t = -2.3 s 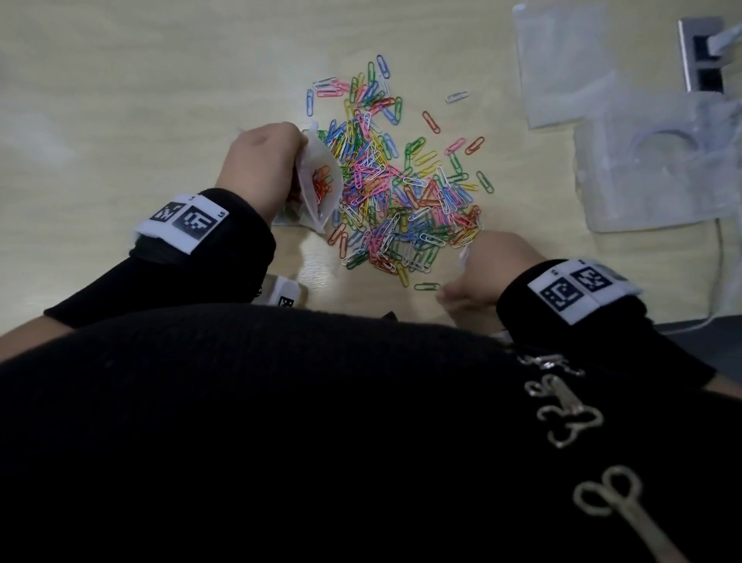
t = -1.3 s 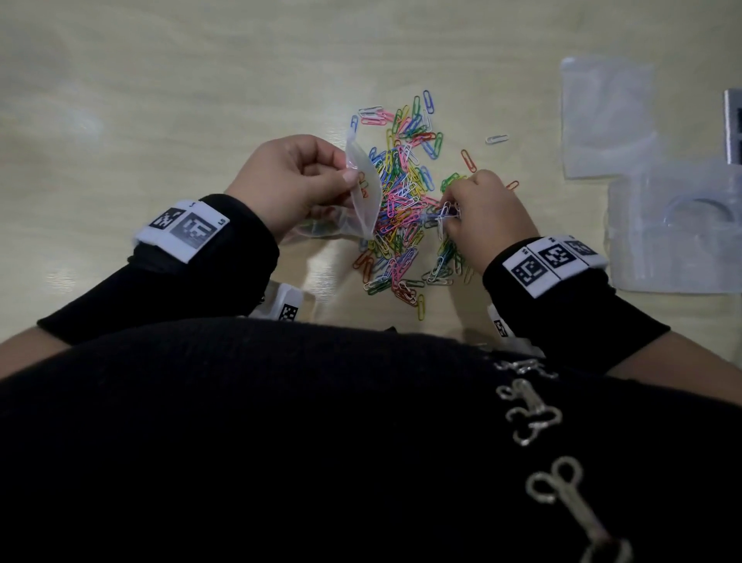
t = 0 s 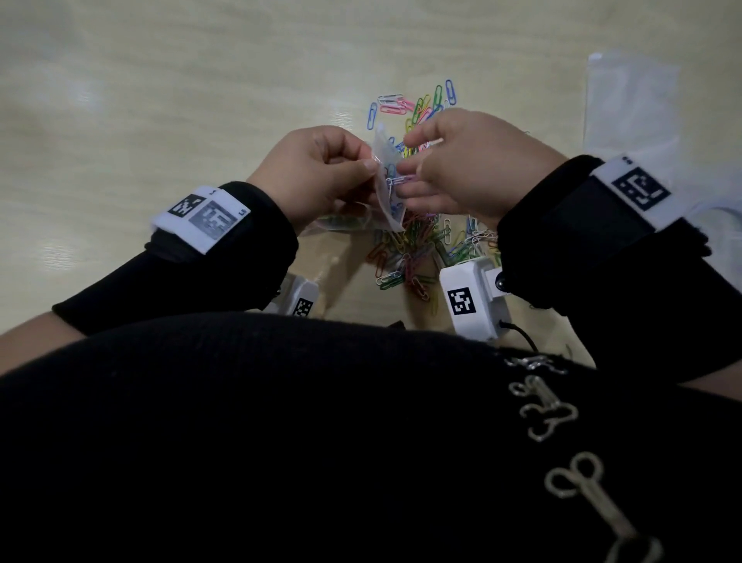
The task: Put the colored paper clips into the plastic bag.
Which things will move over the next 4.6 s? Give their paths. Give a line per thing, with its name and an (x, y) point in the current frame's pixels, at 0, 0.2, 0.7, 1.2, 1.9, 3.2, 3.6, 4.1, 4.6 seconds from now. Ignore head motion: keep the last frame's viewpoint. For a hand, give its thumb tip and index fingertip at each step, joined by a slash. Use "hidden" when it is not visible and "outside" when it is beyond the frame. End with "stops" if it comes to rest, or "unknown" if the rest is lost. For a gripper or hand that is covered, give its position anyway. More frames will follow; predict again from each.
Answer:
small clear zip bag: (380, 192) (375, 189) (371, 187) (378, 189) (351, 173) (365, 183) (368, 185) (357, 176) (330, 163)
bunch of colored paper clips: hidden hidden (418, 179) (412, 157) (362, 166) hidden hidden hidden hidden
bunch of colored paper clips: hidden hidden hidden hidden hidden (428, 189) (397, 181) (369, 169) (340, 161)
left hand: (372, 167)/(371, 170) (358, 161)/(358, 162) (359, 158)/(360, 158) (374, 160)/(371, 158) (334, 145)/(331, 148) (356, 154)/(359, 154) (365, 158)/(365, 163) (334, 153)/(339, 158) (304, 135)/(308, 145)
right hand: (420, 162)/(400, 147) (434, 158)/(423, 148) (439, 190)/(424, 181) (407, 169)/(415, 158) (412, 115)/(395, 120) (435, 179)/(423, 176) (386, 188)/(387, 182) (402, 149)/(381, 135) (398, 126)/(404, 97)

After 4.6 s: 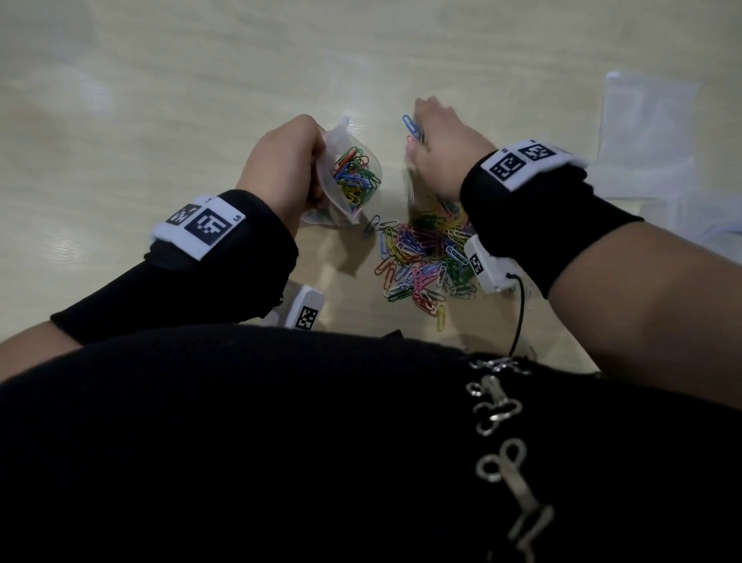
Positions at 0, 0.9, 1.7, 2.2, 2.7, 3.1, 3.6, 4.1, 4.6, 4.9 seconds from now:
small clear zip bag: (344, 178) (309, 157) (336, 178) (382, 191) (385, 197) (377, 172) (379, 165) (369, 150) (339, 172) (340, 170)
bunch of colored paper clips: hidden hidden hidden (450, 208) (405, 179) (394, 160) hidden hidden hidden hidden
left hand: (320, 149)/(324, 159) (280, 112)/(282, 124) (317, 135)/(327, 153) (378, 152)/(372, 160) (388, 152)/(387, 163) (361, 129)/(369, 141) (350, 107)/(348, 133) (331, 87)/(333, 104) (327, 112)/(313, 134) (322, 114)/(308, 133)
right hand: (412, 139)/(419, 110) (383, 298)/(385, 273) (435, 283)/(411, 241) (440, 210)/(436, 202) (401, 179)/(406, 186) (432, 129)/(420, 136) (389, 149)/(414, 170) (407, 129)/(405, 132) (370, 264)/(366, 223) (401, 283)/(395, 278)

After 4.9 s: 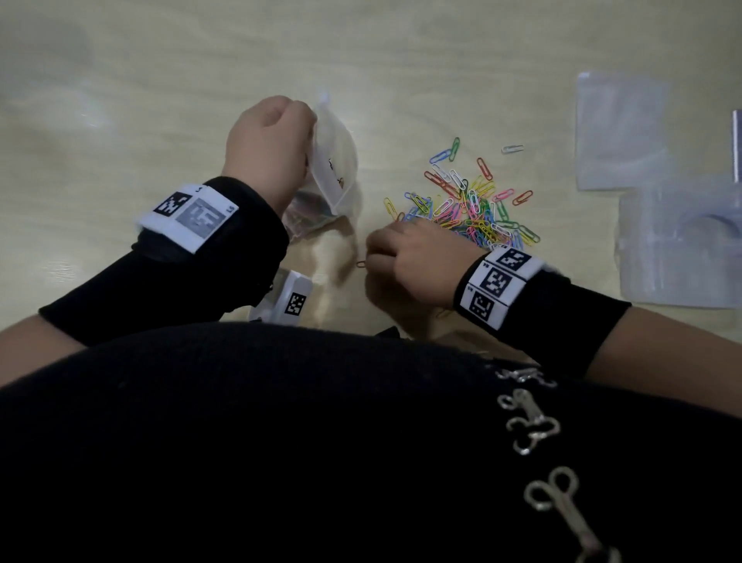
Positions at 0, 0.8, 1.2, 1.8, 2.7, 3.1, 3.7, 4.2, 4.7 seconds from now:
small clear zip bag: (328, 168) (353, 186) (366, 191) (389, 194) (385, 198) (391, 200) stops
bunch of colored paper clips: hidden hidden hidden (456, 199) (399, 190) hidden hidden hidden hidden
bunch of colored paper clips: hidden hidden hidden hidden hidden (486, 246) (469, 208) (453, 179) (413, 196)
left hand: (309, 117)/(296, 134) (340, 135)/(333, 164) (364, 141)/(360, 167) (388, 161)/(382, 169) (382, 166)/(376, 175) (385, 171)/(381, 183) (398, 168)/(390, 179) (396, 168)/(388, 179) (385, 171)/(381, 178)
right hand: (392, 277)/(387, 275) (419, 299)/(406, 251) (428, 263)/(425, 224) (452, 194)/(452, 188) (420, 147)/(410, 154) (462, 288)/(526, 239) (469, 217)/(476, 200) (444, 188)/(455, 179) (401, 184)/(403, 184)

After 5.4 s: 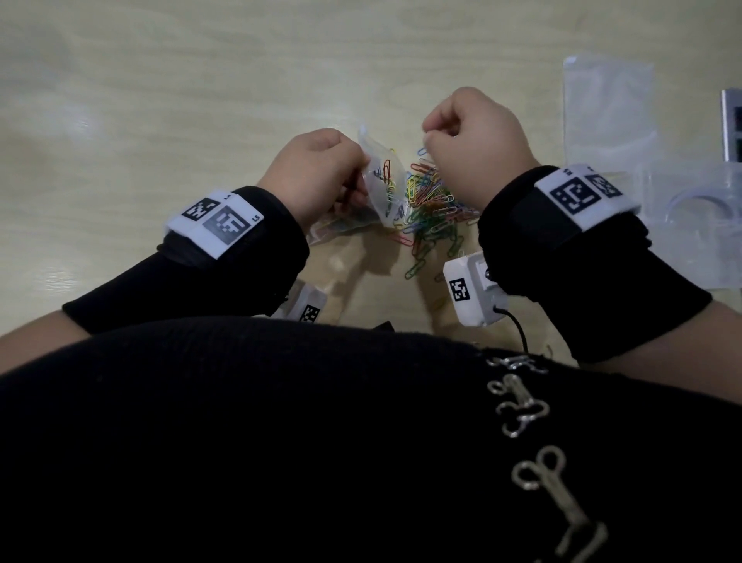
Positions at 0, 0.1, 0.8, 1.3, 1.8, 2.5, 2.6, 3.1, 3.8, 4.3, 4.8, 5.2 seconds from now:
small clear zip bag: (376, 188) (363, 187) (355, 185) (365, 188) (359, 189) (360, 190) (359, 187) (348, 158) (324, 178) (346, 185) (388, 190) (381, 193)
bunch of colored paper clips: hidden hidden (420, 205) (430, 156) hidden hidden hidden hidden hidden hidden hidden hidden
bunch of colored paper clips: hidden hidden hidden hidden hidden hidden hidden hidden hidden hidden (449, 204) (426, 149)
left hand: (359, 161)/(358, 169) (348, 153)/(345, 164) (344, 144)/(335, 157) (368, 138)/(359, 154) (354, 142)/(353, 154) (351, 143)/(350, 153) (355, 137)/(350, 150) (314, 91)/(312, 114) (309, 118)/(307, 143) (335, 131)/(330, 151) (389, 130)/(387, 153) (380, 138)/(373, 159)
right hand: (441, 131)/(425, 121) (464, 125)/(473, 113) (425, 213)/(420, 191) (421, 167)/(427, 165) (414, 145)/(380, 146) (407, 159)/(398, 149) (394, 161)/(394, 148) (375, 129)/(382, 158) (368, 186)/(360, 157) (421, 274)/(402, 237) (453, 202)/(450, 197) (419, 153)/(424, 146)

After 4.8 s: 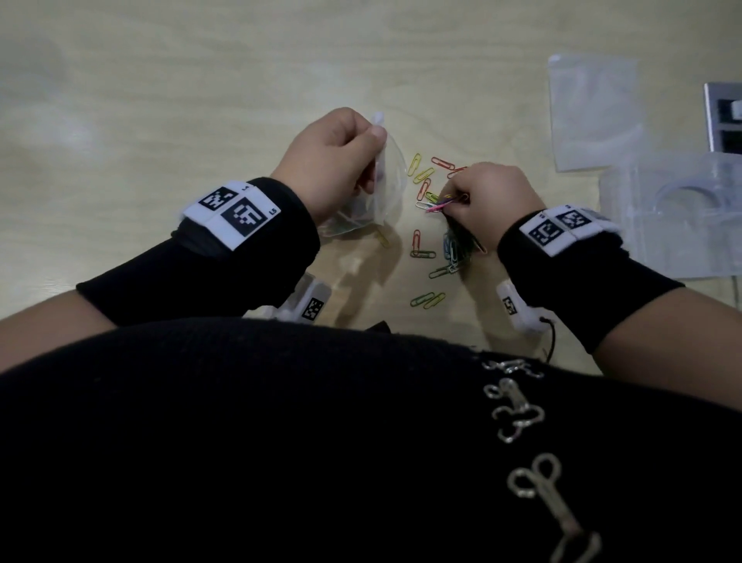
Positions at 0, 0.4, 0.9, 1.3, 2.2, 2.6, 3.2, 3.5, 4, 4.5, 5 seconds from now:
small clear zip bag: (378, 188) (372, 191) (372, 195) (376, 192) (362, 187) (366, 187) (372, 191) (375, 191) (370, 196) (372, 191) (366, 188)
bunch of colored paper clips: (441, 202) (413, 146) hidden hidden hidden hidden hidden hidden hidden hidden hidden
bunch of colored paper clips: hidden hidden hidden hidden hidden hidden (463, 191) (444, 164) (395, 189) (387, 190) hidden
left hand: (377, 129)/(376, 151) (369, 138)/(362, 158) (370, 139)/(367, 159) (366, 143)/(363, 162) (349, 132)/(341, 155) (352, 136)/(349, 157) (368, 135)/(364, 159) (368, 139)/(366, 160) (362, 149)/(358, 168) (358, 144)/(354, 165) (351, 137)/(344, 159)
right hand: (444, 200)/(441, 195) (407, 151)/(411, 143) (400, 162)/(387, 151) (419, 283)/(414, 266) (439, 244)/(427, 231) (428, 261)/(492, 209) (457, 200)/(455, 193) (429, 175)/(445, 166) (384, 176)/(379, 167) (436, 180)/(427, 176) (435, 260)/(445, 268)

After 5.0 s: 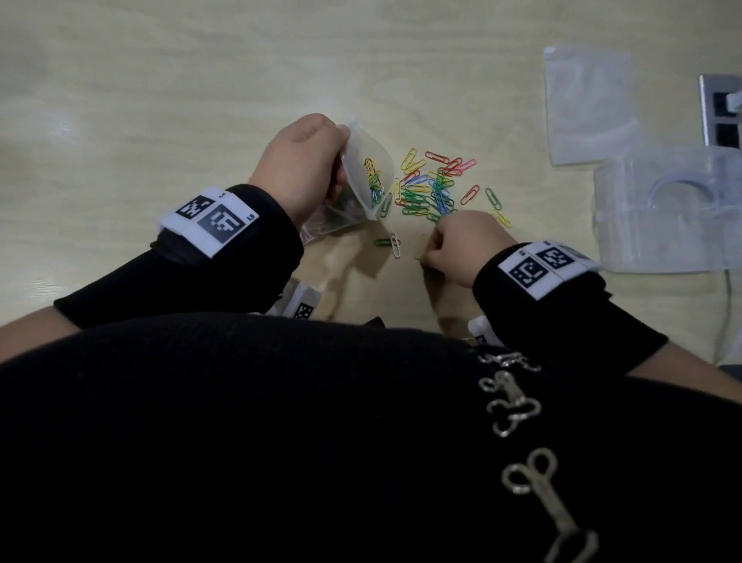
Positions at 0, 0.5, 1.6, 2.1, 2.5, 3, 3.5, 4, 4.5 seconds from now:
small clear zip bag: (358, 183) (346, 179) (378, 185) (377, 186) (368, 187) (327, 171) (341, 179) (357, 183) (343, 179)
bunch of colored paper clips: hidden hidden (425, 187) (403, 150) (382, 168) (337, 170) hidden hidden hidden
bunch of colored paper clips: hidden hidden hidden hidden hidden hidden (409, 211) (404, 173) (356, 173)
left hand: (343, 131)/(336, 154) (329, 115)/(319, 142) (380, 175)/(368, 170) (380, 165)/(370, 160) (370, 159)/(364, 157) (309, 131)/(317, 136) (340, 139)/(341, 140) (365, 152)/(364, 150) (338, 142)/(336, 143)
right hand: (429, 256)/(440, 264) (410, 228)/(393, 224) (434, 186)/(427, 181) (393, 148)/(402, 146) (388, 151)/(379, 157) (374, 175)/(383, 136) (423, 207)/(414, 205) (388, 158)/(389, 156) (436, 188)/(451, 169)

